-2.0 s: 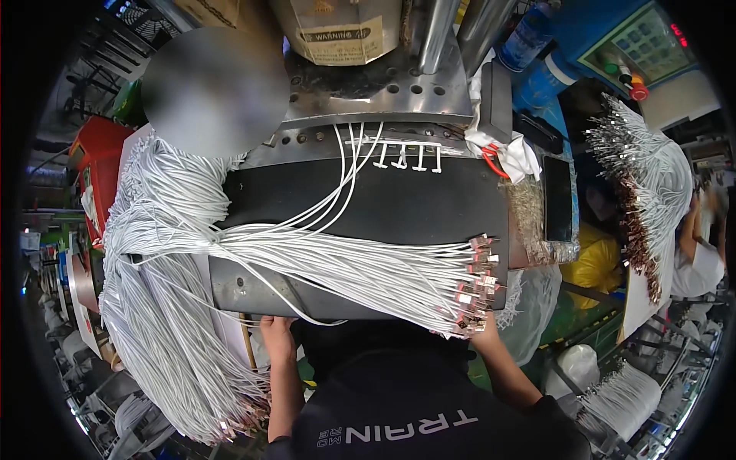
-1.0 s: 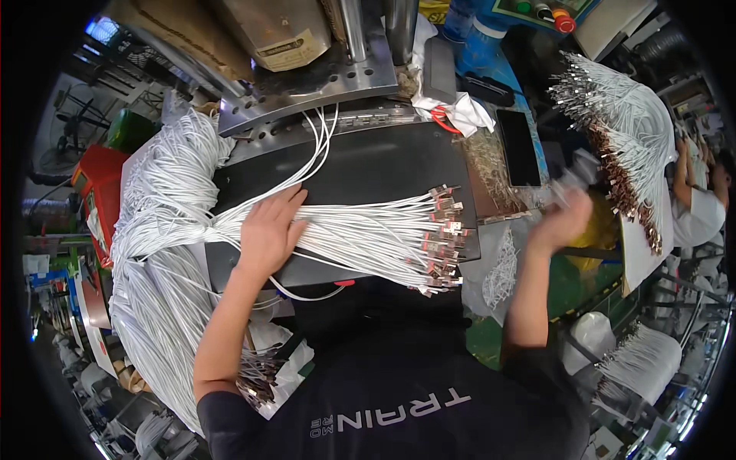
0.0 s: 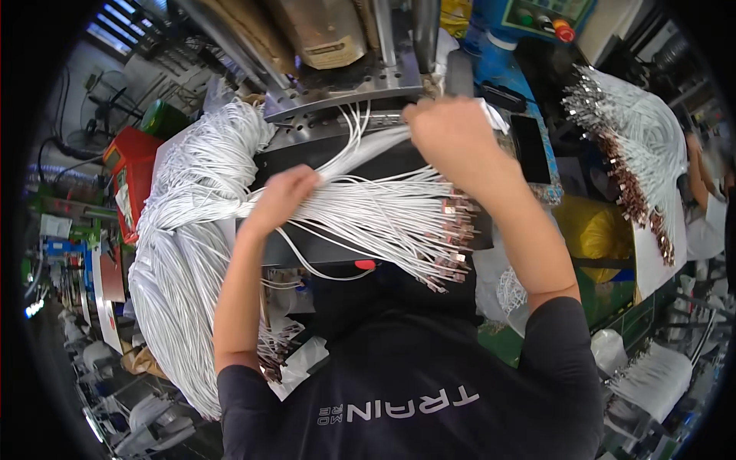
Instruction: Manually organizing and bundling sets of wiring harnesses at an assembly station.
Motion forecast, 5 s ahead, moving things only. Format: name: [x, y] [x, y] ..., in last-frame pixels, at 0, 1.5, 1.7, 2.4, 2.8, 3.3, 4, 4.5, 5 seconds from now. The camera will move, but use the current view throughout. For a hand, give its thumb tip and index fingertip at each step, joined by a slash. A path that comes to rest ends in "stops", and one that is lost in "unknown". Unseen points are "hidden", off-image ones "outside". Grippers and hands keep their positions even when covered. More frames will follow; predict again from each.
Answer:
metal connector holder bar: [385, 118] [389, 114] [388, 121] [389, 137] [395, 142] [404, 141] [403, 144] [398, 154] [411, 159]
set of four white cables: [366, 152] [375, 185] [376, 184] [379, 197] [382, 197] [382, 196] [383, 194] [383, 203] [390, 213]
left hand: [314, 178]/[313, 181] [380, 141]/[390, 147] [382, 144]/[392, 149] [407, 162]/[405, 170] [403, 169]/[400, 179] [392, 171]/[389, 180] [387, 162]/[385, 177] [384, 171]/[377, 183] [341, 95]/[353, 106]
right hand: [415, 137]/[406, 121] [415, 132]/[408, 112] [417, 138]/[408, 115] [412, 142]/[404, 142] [410, 157]/[407, 149] [411, 159]/[412, 148] [408, 163]/[414, 149] [410, 172]/[412, 158] [397, 81]/[399, 71]

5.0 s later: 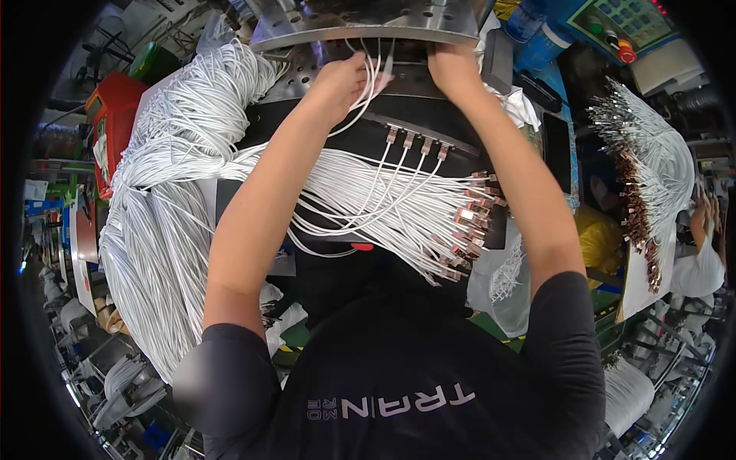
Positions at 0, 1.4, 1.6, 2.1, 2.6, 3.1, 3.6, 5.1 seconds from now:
metal connector holder bar: [425, 133] [398, 99] hidden hidden hidden hidden hidden hidden
set of four white cables: [393, 190] [390, 147] [372, 87] [363, 91] stops
white plastic molding runner: hidden [412, 91] [412, 91] [412, 91] [412, 91] [412, 91] [412, 91] [491, 166]
left hand: [357, 48]/[367, 63] [405, 185]/[394, 180] [400, 128]/[382, 128] [387, 58]/[379, 53] [359, 47]/[357, 23] [305, 219]/[322, 227] [294, 246]/[304, 248] [362, 192]/[362, 150]
right hand: [423, 44]/[427, 34] [441, 107]/[439, 97] [415, 29]/[417, 23] [403, 8]/[405, 8] [373, 44]/[385, 32] [570, 175]/[556, 174] [477, 268]/[485, 245] [528, 154]/[515, 154]

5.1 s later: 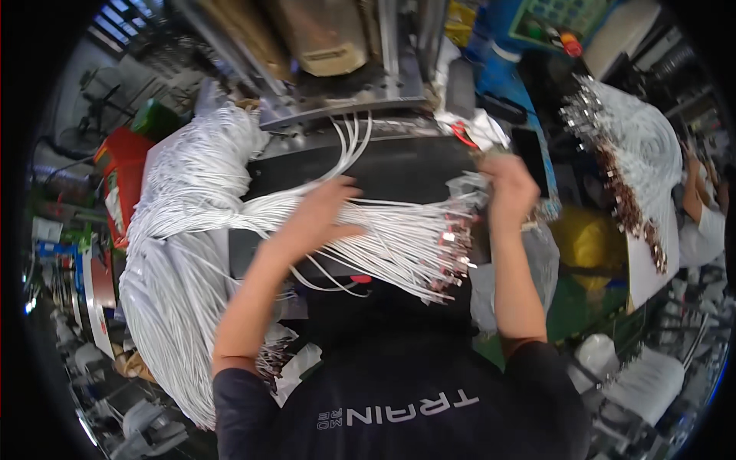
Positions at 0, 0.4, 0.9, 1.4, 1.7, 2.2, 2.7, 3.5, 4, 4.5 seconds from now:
metal connector holder bar: [397, 127] [397, 127] [397, 127] [397, 127] [397, 127] [397, 127] [388, 124] [399, 149] stops
set of four white cables: hidden [366, 188] [362, 163] [359, 166] [364, 165] [379, 227] [367, 202] [376, 210] stops
white plastic molding runner: [469, 190] [514, 271] hidden hidden hidden hidden hidden hidden hidden hidden
left hand: [356, 229]/[352, 192] [298, 192]/[289, 184] [351, 185]/[348, 175] [318, 170]/[313, 171] [331, 172]/[317, 180] [402, 212]/[410, 219] [367, 147]/[380, 151] [405, 179]/[405, 185] [396, 173]/[401, 181] [391, 170]/[391, 181]
right hand: [501, 172]/[490, 174] [511, 279]/[509, 283] [394, 191]/[387, 141] [413, 180]/[409, 155] [420, 170]/[410, 152] [400, 164]/[389, 165] [410, 139]/[408, 125] [419, 151]/[404, 148] [420, 164]/[409, 153] [411, 167]/[410, 155]

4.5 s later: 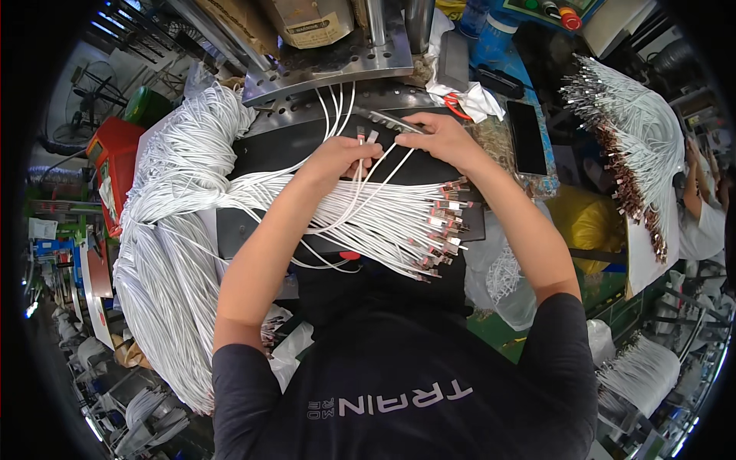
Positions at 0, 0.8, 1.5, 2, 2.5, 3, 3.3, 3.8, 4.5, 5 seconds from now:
metal connector holder bar: [391, 122] [394, 130] [383, 140] [369, 144] [369, 144] [369, 144] [348, 130] hidden hidden hidden
set of four white cables: [336, 118] [336, 118] [336, 118] [324, 116] [254, 95] hidden hidden hidden hidden hidden
set of four white cables: [366, 190] [368, 189] [371, 195] [375, 201] [375, 201] [381, 189] [367, 169] [338, 88] [340, 114] [334, 116]
left hand: [381, 145]/[382, 157] [353, 143]/[359, 162] [379, 159]/[362, 182] [318, 89]/[325, 97] [205, 107]/[222, 108] [367, 216]/[370, 205] [380, 200]/[376, 193] [358, 89]/[349, 96] [335, 73]/[324, 52] [308, 145]/[316, 145]
right hand: [402, 143]/[402, 130] [402, 151]/[401, 136] [403, 162]/[400, 147] [381, 61]/[387, 52] [377, 27]/[385, 26] [404, 116]/[405, 97] [404, 128]/[404, 118] [358, 43]/[363, 41] [344, 76]/[347, 51] [438, 96]/[443, 84]

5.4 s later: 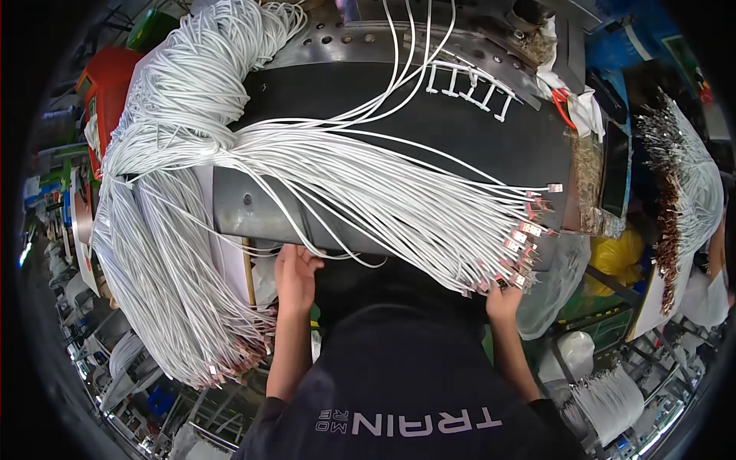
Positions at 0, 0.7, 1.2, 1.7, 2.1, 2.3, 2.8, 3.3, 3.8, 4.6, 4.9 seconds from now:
metal connector holder bar: [477, 69] [477, 69] [477, 69] [477, 69] [477, 69] [477, 69] [477, 69] [477, 69] [477, 69] [477, 69] [462, 68]
set of four white cables: hidden hidden hidden hidden hidden [389, 116] [421, 77] [413, 98] [413, 108] [446, 183] [424, 165]
white plastic molding runner: [469, 89] [469, 89] [469, 89] [599, 252] [535, 241] hidden hidden hidden hidden hidden hidden
left hand: [288, 240]/[306, 241] [282, 239]/[289, 239] [275, 246]/[304, 259] [322, 164]/[323, 119] [267, 126]/[266, 108] [302, 136]/[296, 114] [338, 112]/[340, 109] [343, 97]/[336, 92] [347, 107]/[337, 101] [472, 196]/[480, 202] [462, 122]/[469, 128]
right hand: [496, 271]/[497, 269] [479, 266]/[487, 250] [587, 220]/[566, 222] [628, 248]/[614, 243] [525, 242]/[518, 242] [599, 249]/[594, 244] [471, 132]/[483, 81] [495, 134]/[495, 122] [468, 129]/[479, 104] [514, 112]/[511, 97] [492, 128]/[471, 116]

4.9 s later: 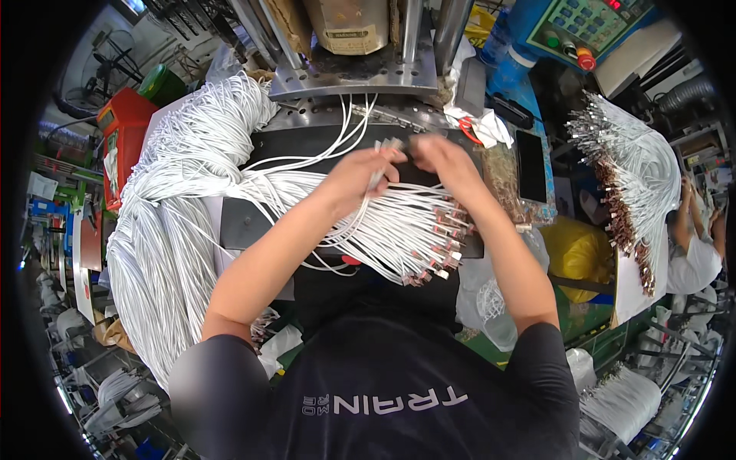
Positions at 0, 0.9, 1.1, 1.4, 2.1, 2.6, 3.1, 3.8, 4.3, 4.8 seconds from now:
metal connector holder bar: [393, 121] [394, 136] [392, 139] [398, 133] [405, 143] [403, 144] [401, 144] [399, 154] stops
set of four white cables: [351, 129] [351, 129] [351, 129] [351, 129] [351, 129] [351, 129] [351, 129] [343, 108] [133, 111] hidden
set of four white cables: [370, 190] [369, 193] [372, 193] [365, 194] [375, 198] [376, 193] [371, 199] [385, 202] [385, 202] [393, 196]
left hand: [392, 156]/[401, 161] [400, 170]/[396, 172] [402, 171]/[398, 174] [388, 156]/[389, 166] [395, 168]/[388, 178] [386, 158]/[387, 171] [374, 158]/[375, 169] [354, 91]/[363, 102] [140, 115]/[156, 117] [394, 222]/[394, 208]
right hand: [412, 155]/[399, 152] [414, 144]/[402, 139] [411, 144]/[399, 139] [413, 148]/[405, 141] [409, 163]/[412, 150] [409, 166]/[412, 152] [409, 166]/[411, 154] [393, 40]/[397, 35] [395, 51]/[402, 49] [436, 152]/[434, 140]

